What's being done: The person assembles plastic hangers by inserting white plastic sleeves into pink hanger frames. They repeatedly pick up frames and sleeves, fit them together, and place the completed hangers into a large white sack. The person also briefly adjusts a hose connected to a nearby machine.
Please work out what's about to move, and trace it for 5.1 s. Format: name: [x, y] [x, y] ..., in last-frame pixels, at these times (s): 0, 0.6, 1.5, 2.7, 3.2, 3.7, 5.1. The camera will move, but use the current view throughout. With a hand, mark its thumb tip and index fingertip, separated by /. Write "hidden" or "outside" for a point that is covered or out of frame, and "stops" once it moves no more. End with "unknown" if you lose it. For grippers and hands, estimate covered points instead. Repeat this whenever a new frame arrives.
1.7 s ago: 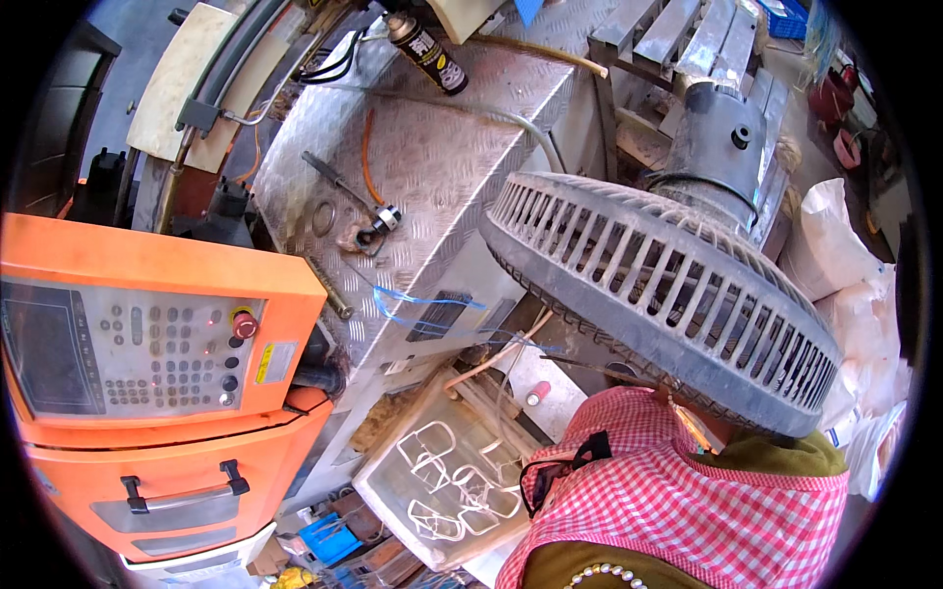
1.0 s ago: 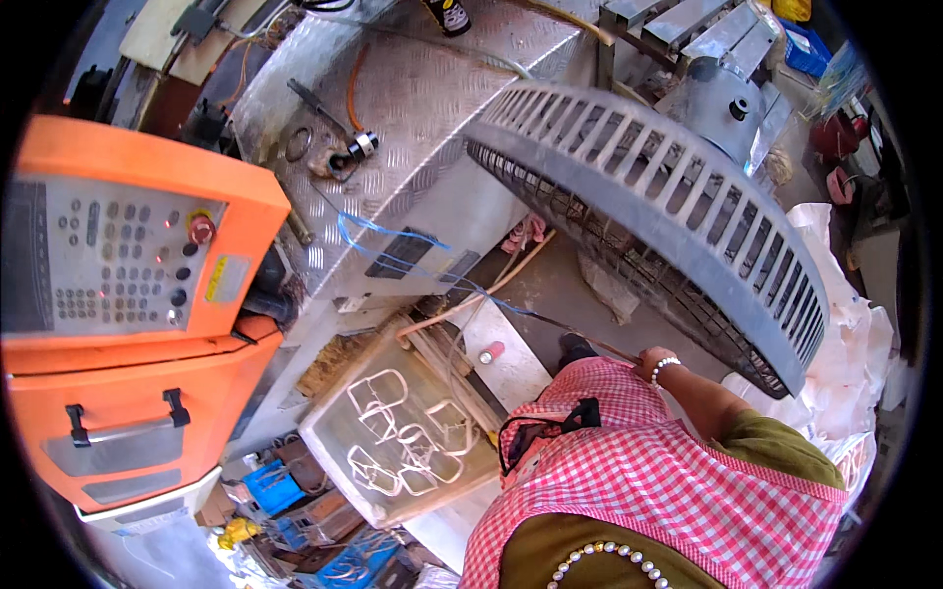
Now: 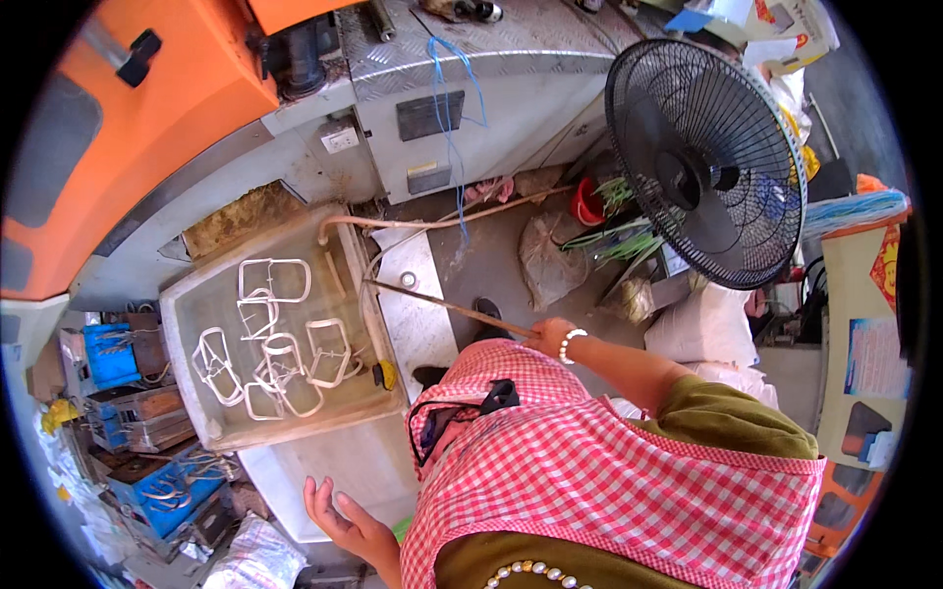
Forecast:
long thin metal rod: [451, 306] [422, 308] [352, 306] [347, 446] [367, 411] [377, 500] [377, 500]
open white sack of pink plastic frames: hidden hidden [511, 560] [511, 560] [511, 560] [510, 561] outside
left hand: [338, 498]/[327, 484] [361, 498]/[352, 490] [455, 509]/[445, 510] [577, 492]/[577, 488] [588, 527]/[586, 513] [572, 555]/[567, 543] outside
right hand: [523, 345]/[534, 338] [498, 337]/[511, 328] [387, 307]/[396, 292] [372, 438]/[385, 437] [382, 391]/[377, 382] [475, 569]/[461, 553] outside

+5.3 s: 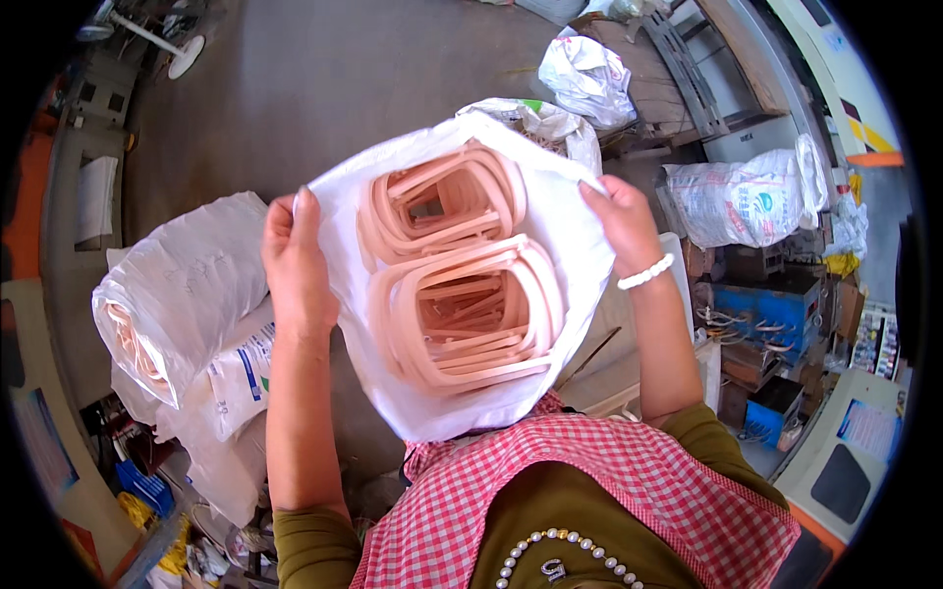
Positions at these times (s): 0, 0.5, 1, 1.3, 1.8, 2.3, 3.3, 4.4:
open white sack of pink plastic frames: [460, 280] [454, 229] [461, 233] [466, 238] [466, 243] [461, 250] [481, 228] [484, 227]
left hand: [305, 191]/[315, 205] [313, 184]/[322, 195] [326, 195]/[334, 208] [332, 195]/[340, 207] [332, 216]/[329, 223] [387, 312]/[392, 303] [437, 273]/[445, 271] [431, 279]/[437, 289]
right hand: [578, 186]/[569, 188] [543, 175]/[551, 169] [474, 289]/[477, 248] [484, 291]/[486, 254] [556, 291]/[570, 285] [551, 287]/[546, 289] [571, 246]/[573, 247] [591, 236]/[591, 230]

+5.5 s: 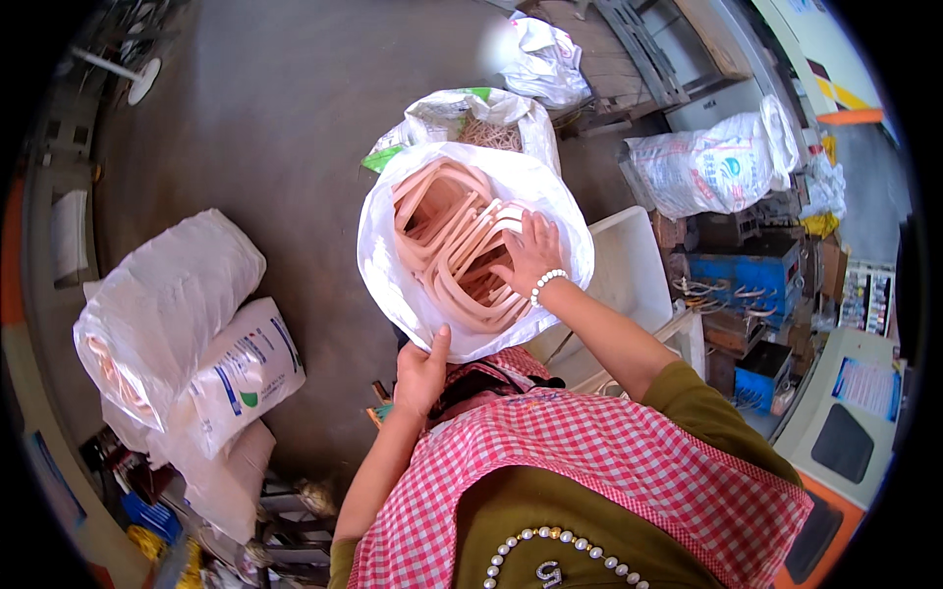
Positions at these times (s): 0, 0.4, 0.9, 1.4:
open white sack of pink plastic frames: [471, 247] [457, 253] [394, 297] [312, 332]
left hand: [445, 330]/[447, 338] [462, 338]/[463, 333] [335, 385]/[341, 382] [381, 472]/[389, 469]
right hand: [496, 268]/[509, 229] [471, 305]/[477, 286] [415, 223]/[411, 201] [337, 325]/[331, 318]

